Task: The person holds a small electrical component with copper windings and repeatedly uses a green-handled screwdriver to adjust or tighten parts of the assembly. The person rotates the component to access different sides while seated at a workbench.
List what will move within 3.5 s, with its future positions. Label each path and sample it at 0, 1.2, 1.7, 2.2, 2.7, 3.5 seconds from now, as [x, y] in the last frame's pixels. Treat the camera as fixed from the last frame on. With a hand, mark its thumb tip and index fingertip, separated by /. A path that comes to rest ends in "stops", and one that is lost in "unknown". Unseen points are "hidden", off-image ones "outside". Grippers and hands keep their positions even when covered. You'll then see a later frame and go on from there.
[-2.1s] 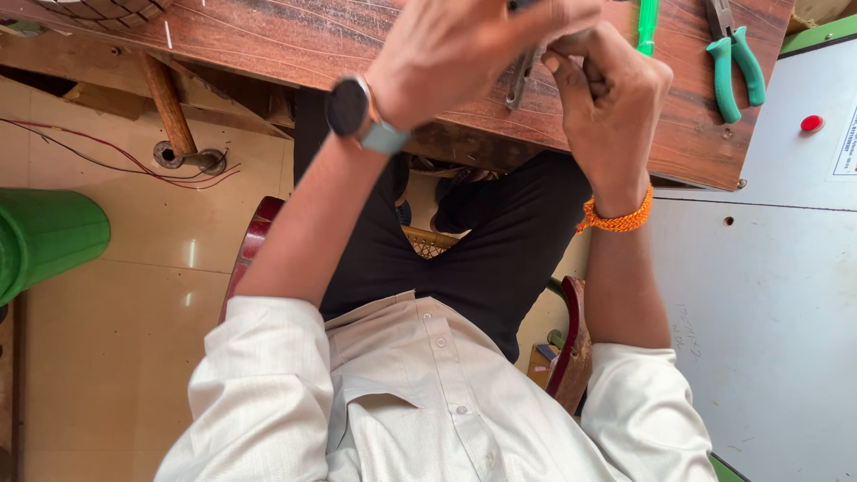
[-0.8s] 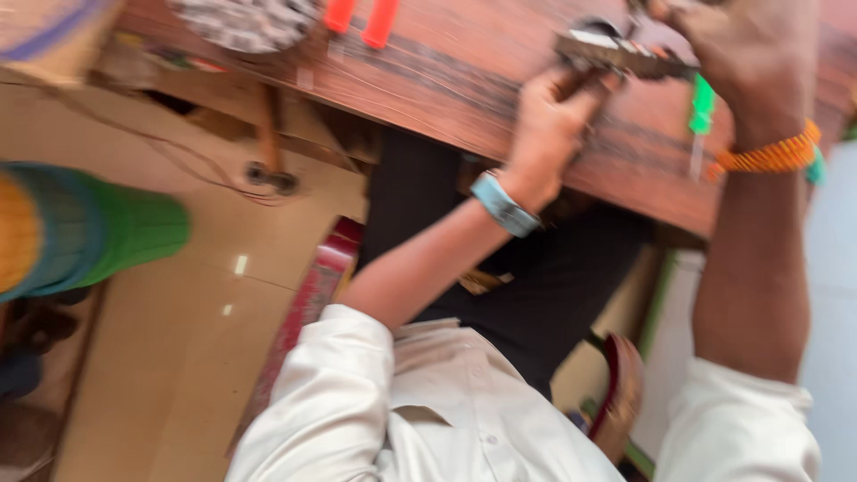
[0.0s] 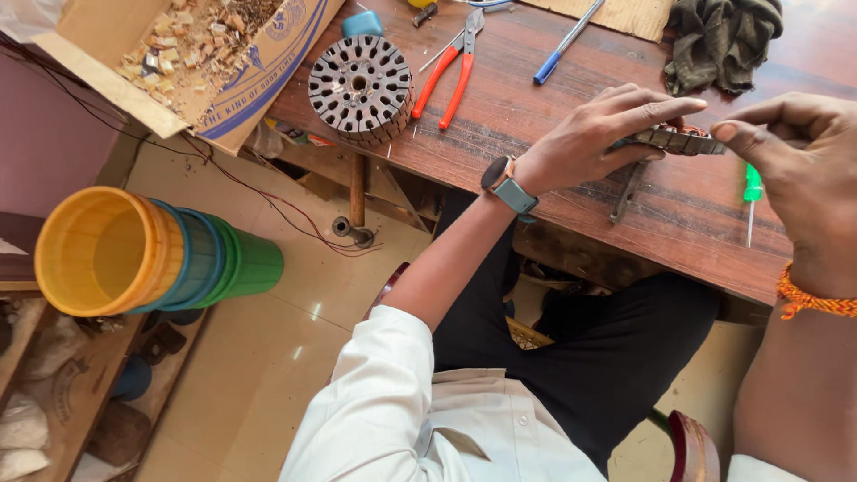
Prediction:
left hand: [671, 157]/[723, 94] [616, 161]/[657, 145] [632, 184]/[624, 175] [637, 157]/[633, 159] [649, 158]/[671, 122] [637, 154]/[672, 125]
right hand: [722, 125]/[731, 122] [637, 195]/[644, 195] [679, 197]/[686, 199] [714, 100]/[700, 95] [790, 107]/[793, 102] [630, 193]/[642, 193]

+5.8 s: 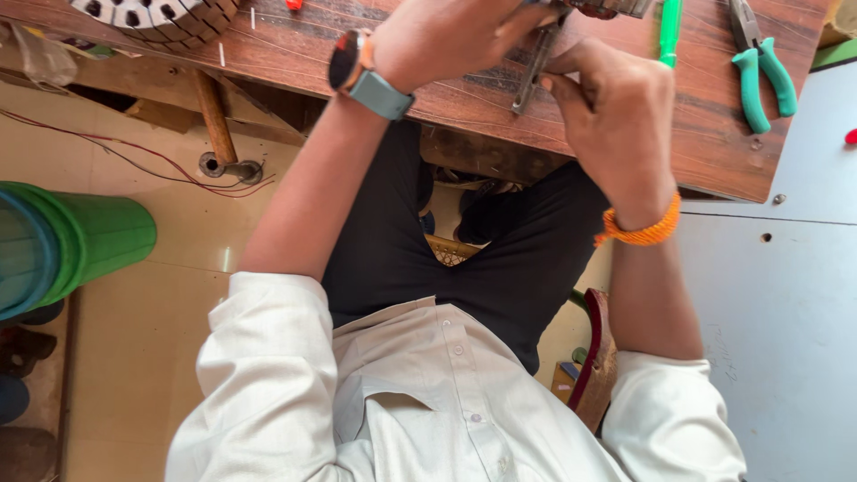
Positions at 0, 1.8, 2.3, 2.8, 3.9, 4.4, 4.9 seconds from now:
metal stator with copper windings: [596, 4] hidden hidden outside outside outside outside
right hand: [554, 71]/[556, 69] outside outside [573, 73]/[565, 72] unknown

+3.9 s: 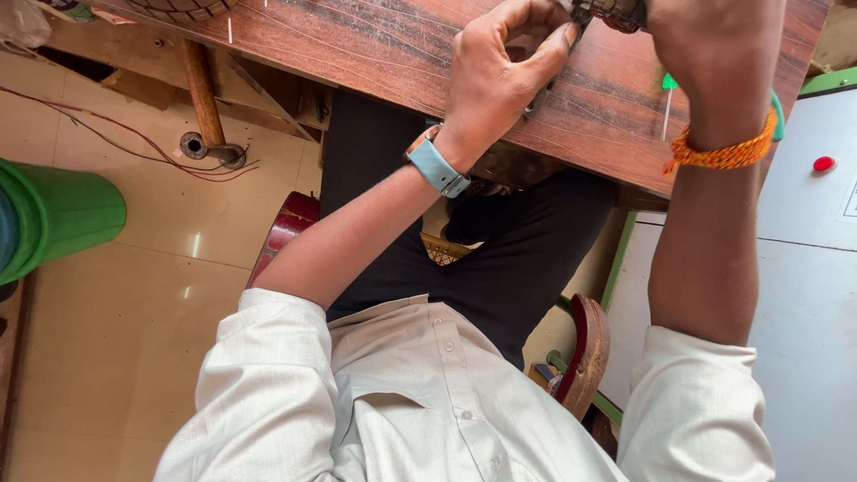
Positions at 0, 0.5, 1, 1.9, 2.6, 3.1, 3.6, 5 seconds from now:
metal stator with copper windings: [603, 8] [594, 8] [586, 8] [590, 4] outside outside outside outside
left hand: [567, 33]/[566, 27] [596, 37]/outside [570, 30]/outside [576, 29]/outside [567, 40]/outside [575, 31]/outside [563, 26]/outside [556, 31]/outside

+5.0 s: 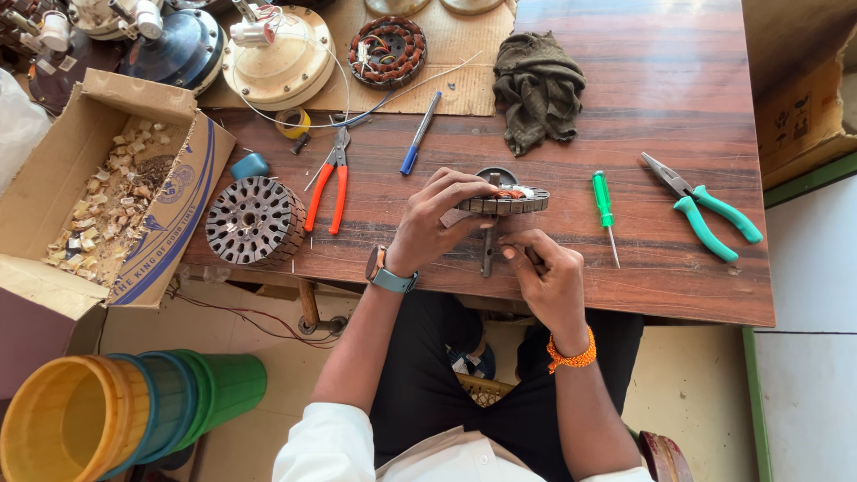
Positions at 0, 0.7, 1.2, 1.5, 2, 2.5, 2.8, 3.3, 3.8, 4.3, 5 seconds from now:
left hand: [491, 225]/[492, 186] [486, 216]/[489, 187] [492, 221]/[492, 180] [495, 218]/[490, 174] [488, 214]/[484, 187] [493, 217]/[488, 184] [492, 214]/[488, 186] [492, 215]/[489, 183] [490, 214]/[493, 174] [481, 240]/[509, 226] [476, 237]/[486, 221]

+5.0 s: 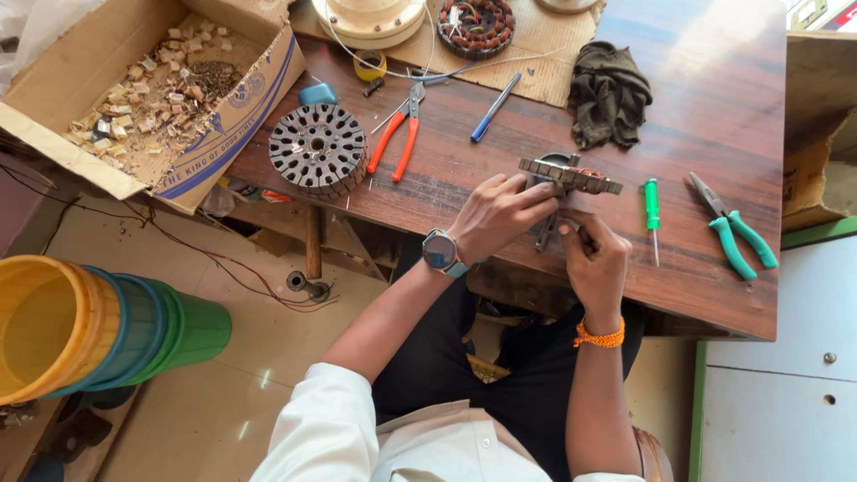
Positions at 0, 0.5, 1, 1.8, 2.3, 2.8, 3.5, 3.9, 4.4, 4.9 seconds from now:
left hand: [536, 212]/[553, 199] [559, 220]/[554, 212] [555, 202]/[556, 200] [558, 189]/[564, 189] [555, 196]/[557, 195] [566, 197]/[584, 170] [552, 218]/[582, 202] [563, 220]/[564, 206] [558, 197]/[566, 197] [565, 197]/[559, 178]
right hand: [564, 223]/[568, 213] [588, 238]/[587, 227] [591, 167]/[588, 163] [590, 156]/[596, 152] [603, 140]/[604, 136] [636, 174]/[637, 167] [565, 238]/[566, 234] [595, 230]/[601, 230] [591, 163]/[589, 160] unknown

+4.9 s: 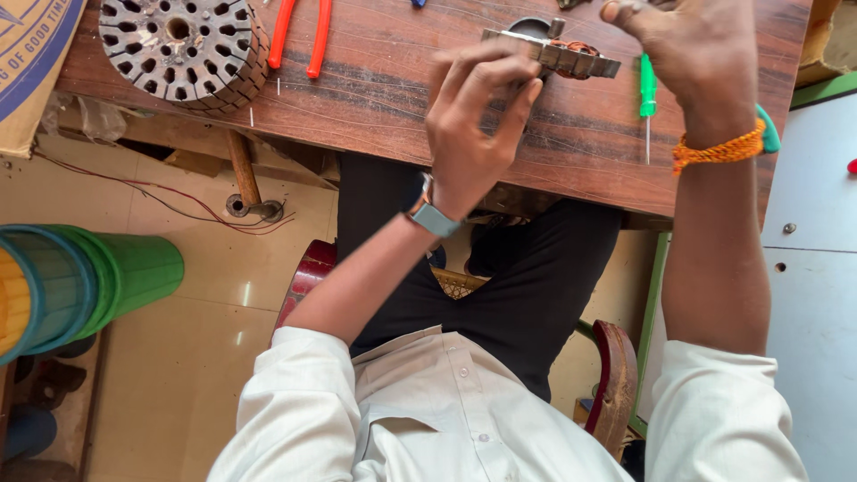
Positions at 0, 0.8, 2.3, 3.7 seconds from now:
left hand: [537, 77]/[529, 50] [523, 89]/[563, 63] [537, 69]/[580, 11] [502, 95]/[546, 76]

